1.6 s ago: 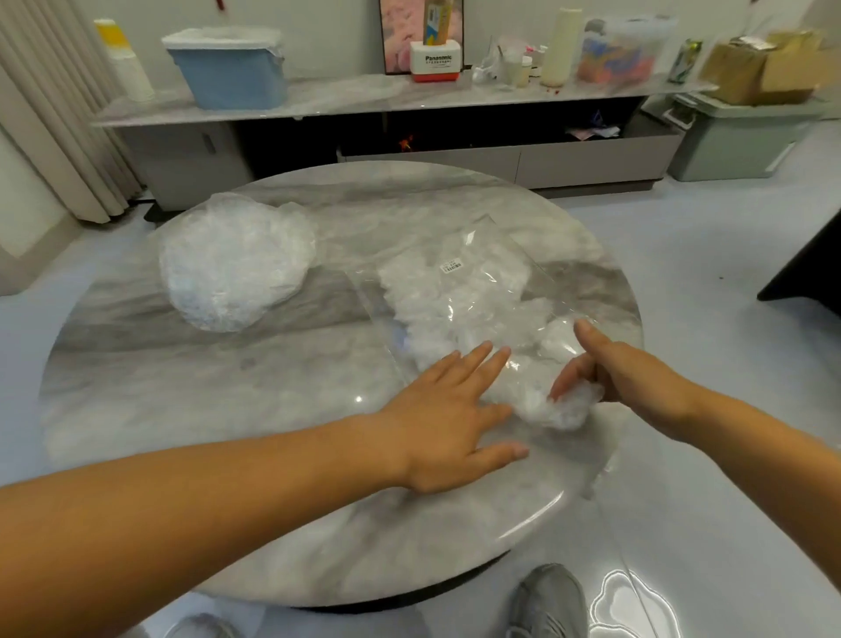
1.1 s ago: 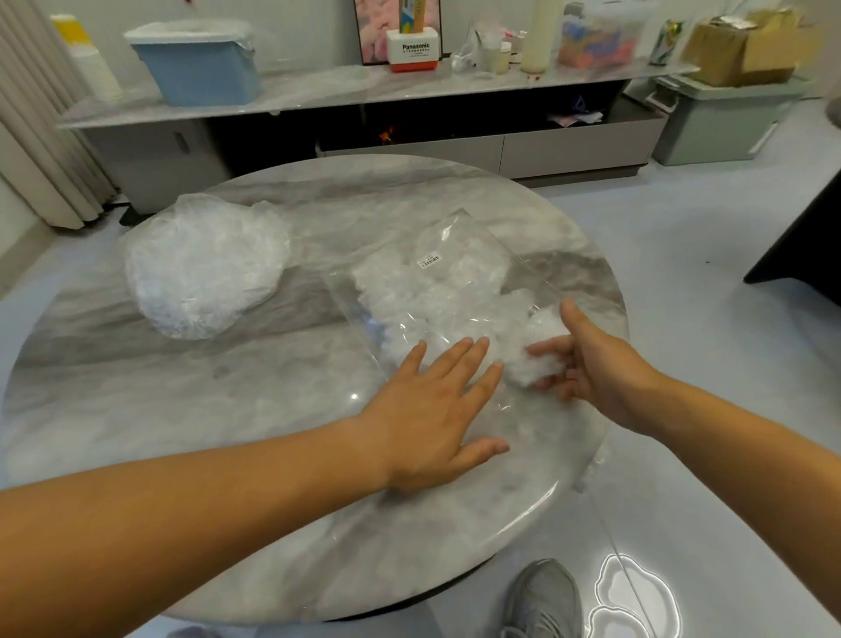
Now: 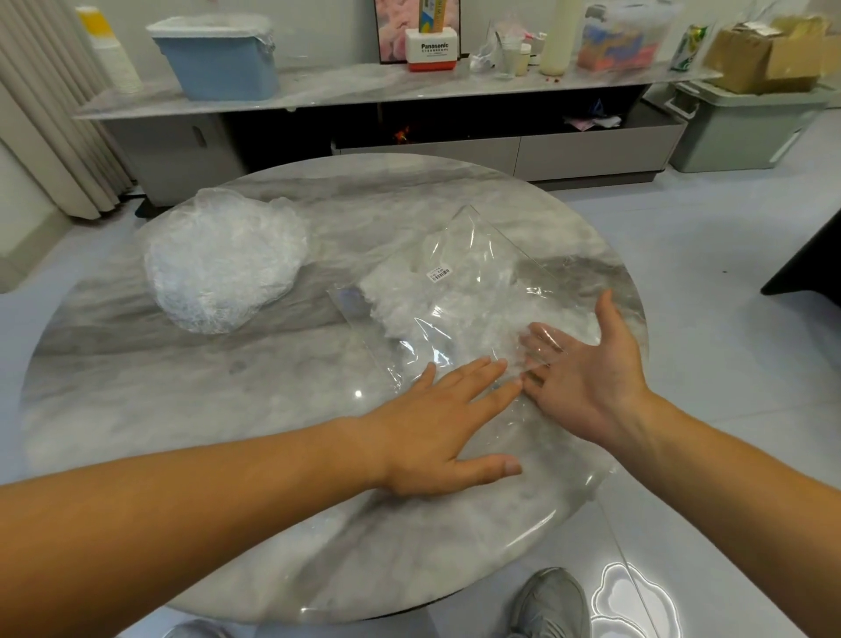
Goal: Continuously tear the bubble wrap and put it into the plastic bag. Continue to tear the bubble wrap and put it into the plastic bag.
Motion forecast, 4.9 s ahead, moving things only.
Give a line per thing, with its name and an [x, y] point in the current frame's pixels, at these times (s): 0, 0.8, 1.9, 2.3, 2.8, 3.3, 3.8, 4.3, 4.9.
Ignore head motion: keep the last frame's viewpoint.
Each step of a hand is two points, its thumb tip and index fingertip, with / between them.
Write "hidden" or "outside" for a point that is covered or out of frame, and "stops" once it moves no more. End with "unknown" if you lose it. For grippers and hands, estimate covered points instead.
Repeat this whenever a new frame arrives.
clear plastic bag with label: [463, 320] [467, 315] [490, 307] stops
clear crinkled plastic wrap piece: hidden hidden [238, 310] [211, 366] [220, 416] [284, 464] [317, 462] [319, 458] [317, 430]
left hand: [512, 462]/[519, 377] [482, 447]/[489, 370] [249, 336]/[240, 307] [252, 403]/[219, 345] [205, 448]/[214, 408] [231, 499]/[258, 458] [287, 558]/[311, 503] [297, 564]/[319, 493] [297, 472]/[301, 479]
right hand: [600, 287]/[523, 326] [568, 322]/[538, 362] [274, 306]/[294, 340] [306, 340]/[304, 351] [284, 374]/[282, 392] [329, 389]/[328, 427] [348, 531]/[389, 540] [346, 554]/[336, 532] [357, 467]/[337, 468]

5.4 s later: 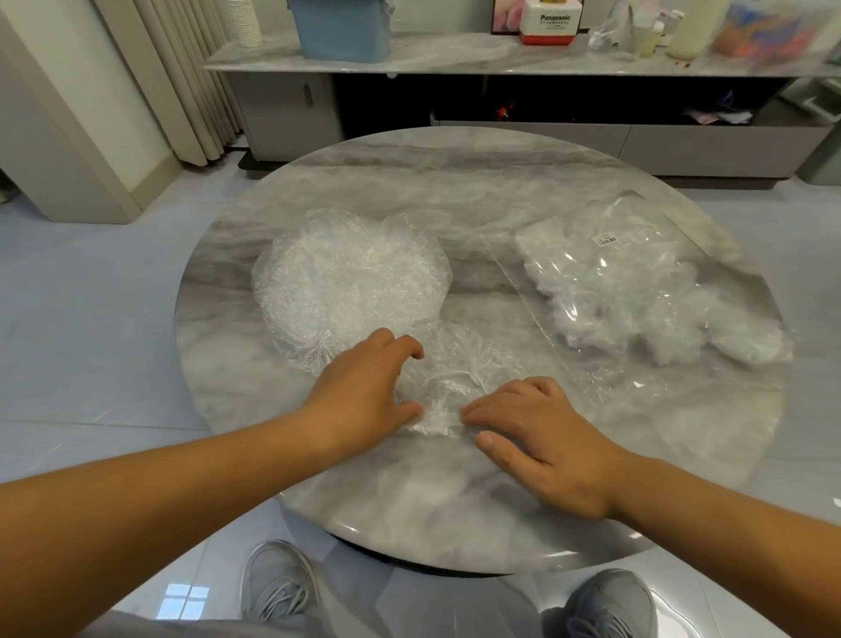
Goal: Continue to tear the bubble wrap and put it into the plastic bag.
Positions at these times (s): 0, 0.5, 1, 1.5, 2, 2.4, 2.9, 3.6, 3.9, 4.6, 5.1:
clear crinkled plastic wrap piece: [453, 384] [455, 380] [452, 406] [453, 408] [451, 409] [444, 417] [418, 424] [475, 422] [457, 412] [431, 420] [463, 407]
left hand: [424, 403]/[425, 353] [450, 392]/[403, 318] [447, 378]/[429, 318] [447, 382]/[424, 390] [448, 411]/[421, 352] [434, 392]/[387, 382] [421, 396]/[388, 384] [465, 405]/[453, 401] [441, 408]/[448, 400] [455, 389]/[427, 379] [456, 389]/[436, 388]
right hand: [481, 433]/[461, 433] [475, 350]/[491, 317] [477, 350]/[480, 376] [474, 394]/[526, 427] [457, 410]/[493, 377] [460, 412]/[489, 372] [447, 474]/[429, 438] [486, 407]/[515, 395] [458, 390]/[458, 365] [436, 485]/[414, 438] [485, 379]/[475, 391]

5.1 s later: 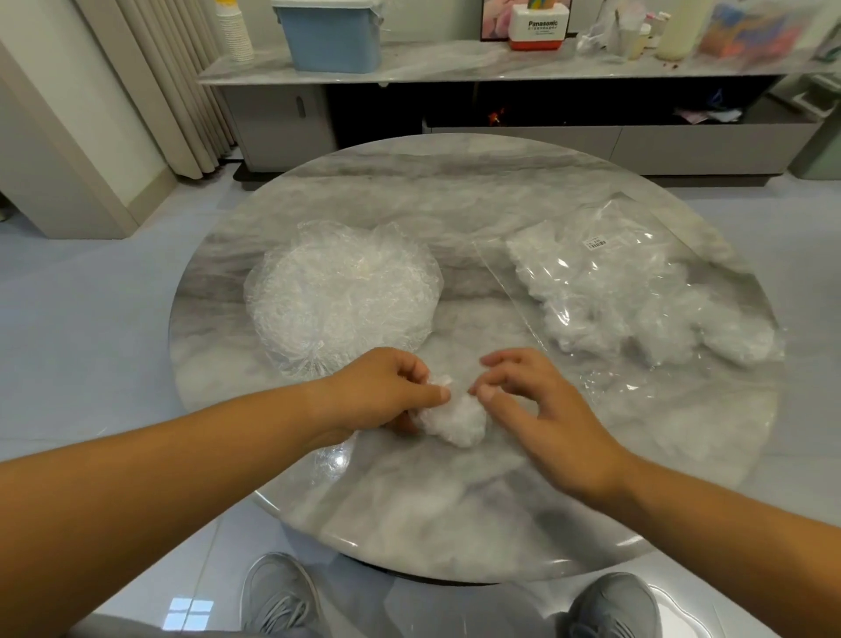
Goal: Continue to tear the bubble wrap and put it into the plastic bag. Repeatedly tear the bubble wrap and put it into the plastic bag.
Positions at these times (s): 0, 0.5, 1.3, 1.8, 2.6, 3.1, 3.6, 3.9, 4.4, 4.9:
clear plastic bag with label: [626, 297] [626, 297] [639, 307] [637, 303] [643, 304] [631, 311] stops
clear crinkled plastic wrap piece: [455, 416] [649, 324] [668, 413] [639, 369] hidden hidden hidden hidden hidden hidden
clear crinkled plastic wrap piece: hidden hidden hidden hidden hidden hidden [340, 312] [406, 414] [429, 442] [430, 421]
left hand: [448, 397]/[428, 397] [564, 342]/[560, 358] [651, 461]/[630, 365] [638, 466]/[630, 373] [629, 468]/[635, 385] [412, 363]/[393, 349] [374, 388]/[359, 352] [429, 521]/[449, 457] [390, 535]/[395, 467] [421, 464]/[419, 460]
right hand: [474, 388]/[465, 400] [673, 268]/[624, 314] [707, 340]/[653, 416] [708, 323]/[632, 362] [706, 351]/[673, 380] [478, 328]/[454, 361] [436, 308]/[421, 334] [462, 384]/[458, 404] [458, 476]/[470, 497] [451, 482]/[448, 453]

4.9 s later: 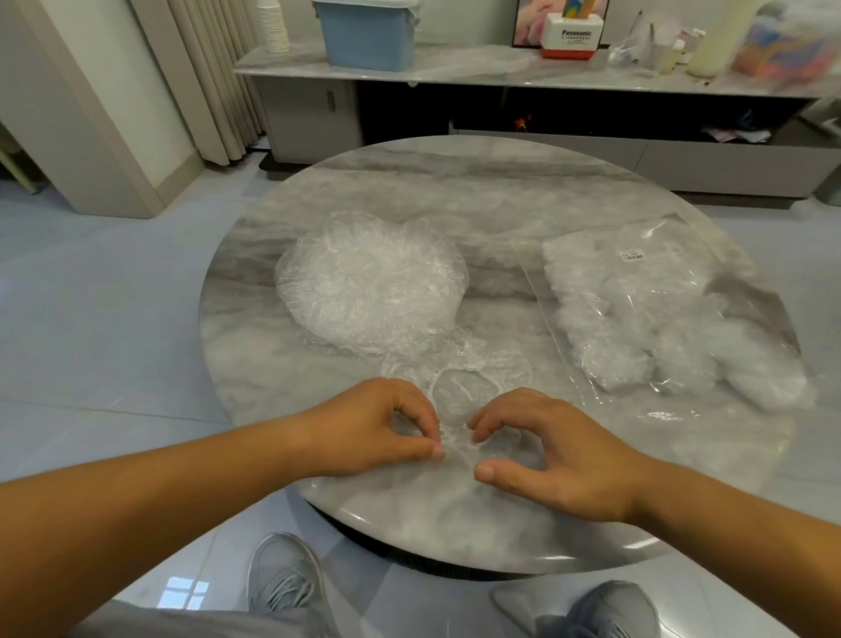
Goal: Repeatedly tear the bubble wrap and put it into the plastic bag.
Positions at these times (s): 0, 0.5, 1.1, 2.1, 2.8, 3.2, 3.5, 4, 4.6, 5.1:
clear crinkled plastic wrap piece: [456, 410] [462, 402] [460, 403] [454, 424] [437, 430] [424, 431] [455, 427] [486, 425] [456, 435] [453, 427]
left hand: [444, 451]/[442, 448] [456, 421]/[437, 421] [440, 405]/[430, 353] [460, 392]/[423, 407] [446, 419]/[406, 385] [441, 409]/[410, 407] [462, 401]/[462, 414] [469, 421]/[466, 403] [457, 415]/[452, 375] [462, 416]/[439, 411]
right hand: [478, 468]/[471, 443] [466, 443]/[484, 449] [472, 417]/[496, 370] [498, 370]/[502, 427] [452, 443]/[451, 429] [456, 482]/[440, 453] [468, 475]/[445, 455] [492, 405]/[515, 403] [465, 418]/[439, 411] [476, 443]/[450, 396]

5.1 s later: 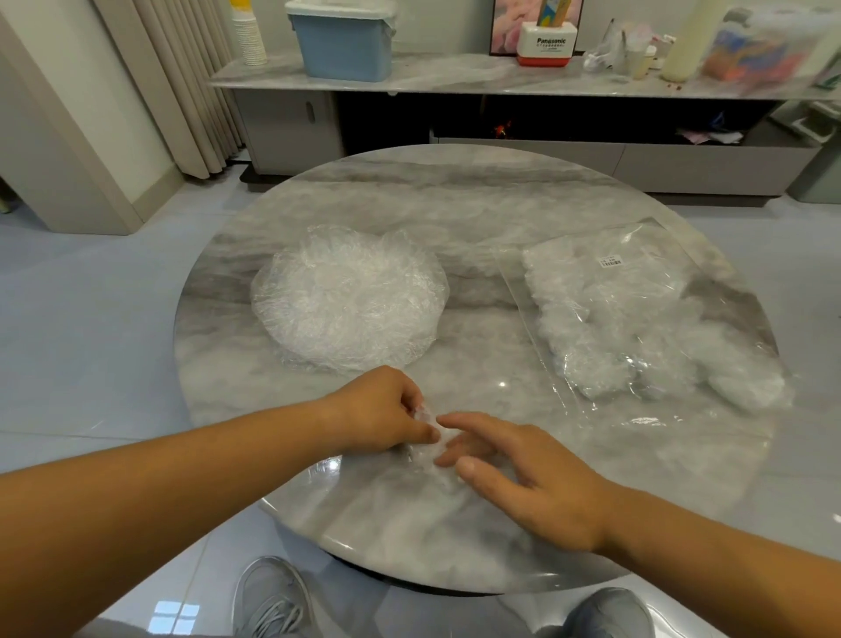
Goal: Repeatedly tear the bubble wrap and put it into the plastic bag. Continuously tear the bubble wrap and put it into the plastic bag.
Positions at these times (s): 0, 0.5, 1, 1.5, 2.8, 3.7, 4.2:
clear crinkled plastic wrap piece: [434, 445] [532, 389] [680, 436] [642, 398] hidden hidden hidden
left hand: [443, 432]/[421, 427] [524, 365]/[511, 365] [624, 467]/[614, 419] [640, 476]/[627, 375] [635, 487]/[633, 388] [461, 389]/[450, 336] [343, 365]/[340, 325]
right hand: [455, 463]/[429, 413] [569, 351]/[543, 382] [734, 349]/[675, 430] [698, 345]/[621, 393] [716, 324]/[614, 349] [512, 361]/[513, 389] [393, 368]/[395, 346]

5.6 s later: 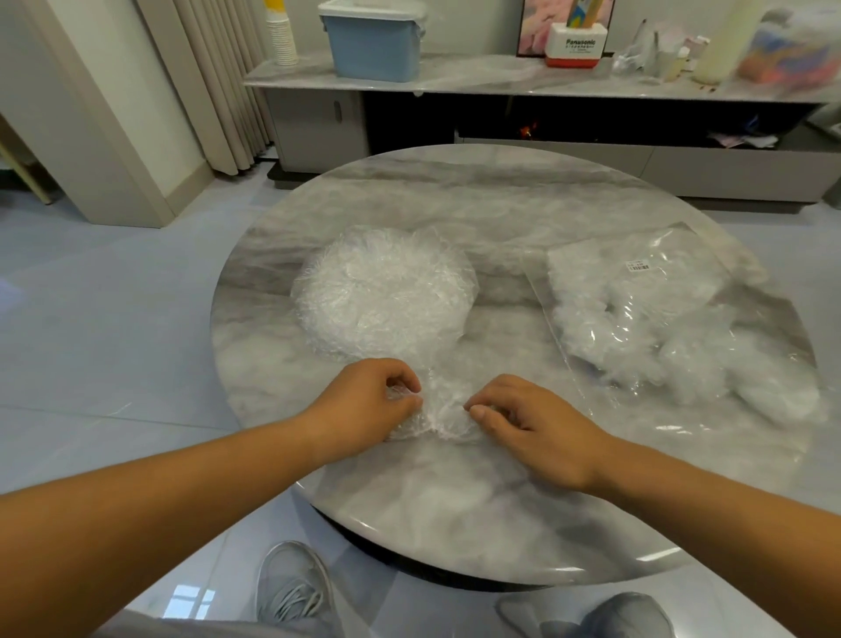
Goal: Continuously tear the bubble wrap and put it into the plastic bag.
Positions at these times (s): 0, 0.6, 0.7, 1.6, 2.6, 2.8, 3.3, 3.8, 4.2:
clear crinkled plastic wrap piece: [444, 395] [454, 398] [452, 402] [451, 430] [484, 436] [490, 433] [459, 432] [462, 437] [495, 393]
left hand: [419, 398]/[419, 393] [437, 414]/[423, 327] [445, 411]/[426, 332] [439, 430]/[401, 381] [464, 430]/[475, 412] [475, 430]/[474, 409] [477, 454]/[470, 392] [469, 429]/[449, 407] [486, 386]/[468, 384]
right hand: [470, 409]/[464, 419] [461, 384]/[488, 325] [463, 385]/[481, 348] [470, 408]/[465, 395] [493, 415]/[514, 390] [497, 426]/[524, 421] [485, 382]/[455, 414] [491, 397]/[462, 398] [521, 358]/[497, 383]

